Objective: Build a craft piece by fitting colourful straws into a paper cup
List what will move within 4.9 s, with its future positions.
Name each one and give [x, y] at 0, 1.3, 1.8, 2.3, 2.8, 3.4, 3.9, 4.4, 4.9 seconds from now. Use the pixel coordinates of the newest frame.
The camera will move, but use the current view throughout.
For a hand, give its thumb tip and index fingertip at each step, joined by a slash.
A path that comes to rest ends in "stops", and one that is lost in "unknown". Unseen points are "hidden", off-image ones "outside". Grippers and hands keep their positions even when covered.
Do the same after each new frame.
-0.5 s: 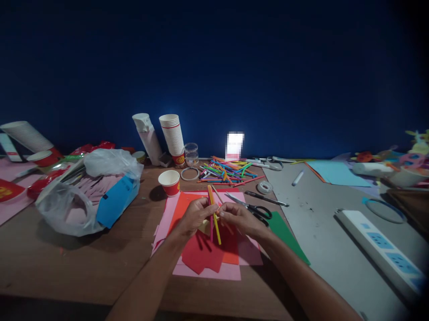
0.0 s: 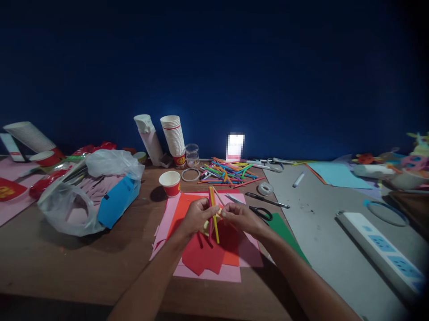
bunch of yellow, orange and pink straws: [214, 212] [224, 208] [229, 209] [233, 203] [231, 180] [216, 202] [213, 214] [213, 212] [222, 212]
red paper cup with white inside: [170, 184] [170, 184] [170, 184] [170, 184] [175, 184] [203, 222] [206, 227] [206, 226] [203, 222]
left hand: [220, 208]/[218, 209] [222, 212]/[221, 213] [219, 213]/[224, 217] [162, 192]/[158, 183] [178, 192]/[169, 176] [200, 239]/[202, 207] [203, 245]/[208, 214] [203, 242]/[206, 211] [207, 238]/[203, 208]
right hand: [221, 214]/[224, 220] [222, 212]/[223, 216] [223, 208]/[223, 213] [226, 202]/[227, 211] [219, 181]/[217, 184] [210, 207]/[208, 212] [206, 220]/[216, 223] [205, 214]/[212, 220] [212, 214]/[210, 212]

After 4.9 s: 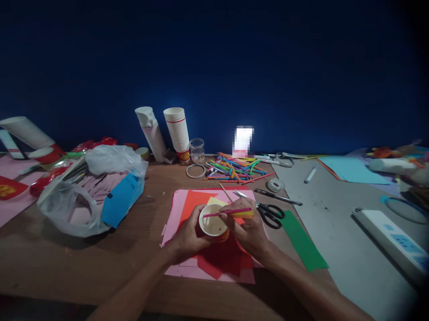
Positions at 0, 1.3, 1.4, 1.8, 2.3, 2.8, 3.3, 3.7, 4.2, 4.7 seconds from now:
bunch of yellow, orange and pink straws: [235, 212] [227, 217] [227, 216] [232, 218] [230, 216] [230, 217] [231, 224] stops
left hand: [219, 240]/[212, 207] [221, 242]/[215, 209] [221, 241]/[214, 209] [223, 241]/[215, 209] [222, 243]/[215, 208] [225, 242]/[219, 209] [224, 241]/[217, 207] [225, 245]/[219, 208] [214, 230]/[217, 208] [213, 230]/[216, 213]
right hand: [224, 214]/[221, 212] [211, 218]/[214, 218] [212, 218]/[215, 220] [215, 219]/[216, 216] [214, 219]/[215, 219] [213, 220]/[214, 223] [215, 221]/[215, 217] [214, 226]/[214, 225] [217, 223]/[217, 221] [214, 223]/[215, 227]

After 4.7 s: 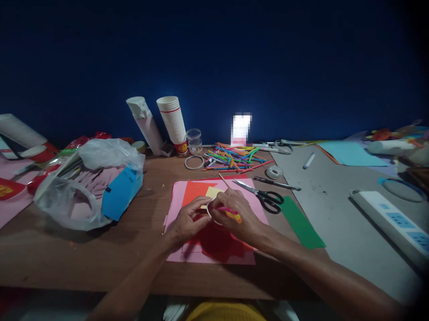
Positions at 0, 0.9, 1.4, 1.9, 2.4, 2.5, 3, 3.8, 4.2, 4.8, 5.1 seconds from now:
bunch of yellow, orange and pink straws: [231, 213] [238, 207] [239, 206] [239, 201] [252, 203] [252, 202] [246, 206] [244, 198] [242, 203] [230, 196] [226, 205]
left hand: [213, 217]/[215, 201] [208, 214]/[215, 208] [212, 216]/[217, 207] [215, 214]/[218, 208] [213, 211]/[218, 207] [213, 211]/[217, 207] [211, 208]/[215, 206] [215, 208]/[218, 207] [212, 208]/[216, 207] [216, 205]/[215, 207] [214, 208]/[214, 208]
right hand: [214, 210]/[215, 214] [214, 209]/[216, 212] [214, 210]/[219, 215] [219, 207]/[220, 208] [223, 207]/[224, 209] [223, 207]/[224, 209] [219, 208]/[220, 210] [222, 207]/[220, 209] [221, 209]/[219, 214] [220, 208]/[217, 209] [217, 210]/[217, 210]

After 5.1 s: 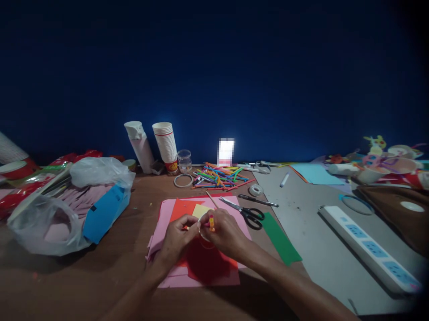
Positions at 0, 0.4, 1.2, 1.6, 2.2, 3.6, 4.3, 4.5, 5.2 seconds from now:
bunch of yellow, orange and pink straws: [212, 222] [207, 225] [216, 230] [223, 248] [232, 258] [231, 255] [228, 258] [226, 260] [220, 263]
red paper cup with white inside: [208, 234] [206, 235] [209, 234] [210, 233] [216, 233] [211, 234] [209, 235] stops
left hand: [200, 225]/[201, 225] [200, 225]/[202, 226] [199, 221]/[205, 219] [201, 218]/[205, 219] [210, 223]/[211, 222] [203, 226]/[202, 220] [201, 228]/[202, 224] stops
right hand: [204, 227]/[203, 227] [203, 227]/[205, 229] [211, 232]/[199, 223] [213, 217]/[206, 223] [215, 225]/[209, 224] [214, 226]/[210, 227] [213, 229]/[209, 231] [211, 226]/[207, 228] [209, 224]/[204, 223]

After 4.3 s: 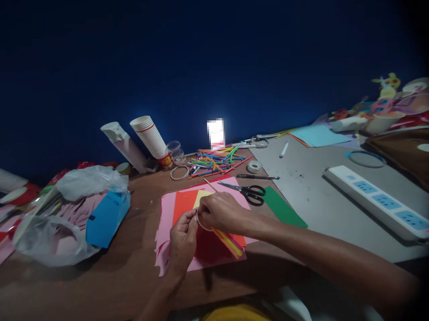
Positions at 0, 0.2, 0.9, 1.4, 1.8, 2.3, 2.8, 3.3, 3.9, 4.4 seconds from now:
bunch of yellow, orange and pink straws: [227, 241] [226, 243] [220, 247] [222, 245] [221, 242] [226, 238] [225, 236] [213, 208] [214, 206] [209, 202]
red paper cup with white inside: [206, 222] [206, 222] [204, 222] [205, 222] [202, 221] [205, 223] [205, 222] [203, 219] [205, 215] [204, 213]
left hand: [197, 217]/[199, 213] [196, 216]/[198, 212] [196, 216]/[198, 212] [196, 216]/[200, 211] [193, 217]/[198, 216] [195, 216]/[199, 217] [195, 218]/[198, 216] [192, 216]/[194, 215] [191, 218]/[194, 214] [186, 218]/[189, 216]
right hand: [208, 216]/[205, 218] [206, 214]/[203, 216] [204, 212]/[199, 212] [205, 211]/[202, 213] [203, 214]/[200, 214] [206, 212]/[205, 218] [203, 211]/[202, 216] [212, 217]/[205, 201] [213, 208]/[213, 211] [208, 207]/[208, 209]

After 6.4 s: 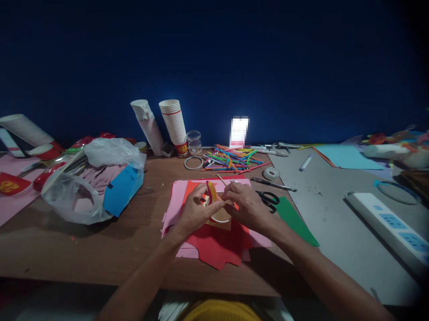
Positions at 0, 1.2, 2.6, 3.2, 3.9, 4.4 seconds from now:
bunch of yellow, orange and pink straws: [212, 193] [214, 192] [218, 194] [220, 194] [220, 197] [228, 198]
red paper cup with white inside: [221, 212] [223, 208] [225, 210] [226, 206] stops
left hand: [223, 201]/[218, 197] [219, 199]/[221, 201] [222, 204]/[227, 202] [226, 205]/[226, 204] [227, 208]/[227, 208] [233, 207]/[229, 203]
right hand: [226, 201]/[222, 202] [226, 204]/[229, 204] [227, 198]/[229, 204] [240, 197]/[237, 206] [236, 203]/[235, 206] [236, 204]/[234, 201]

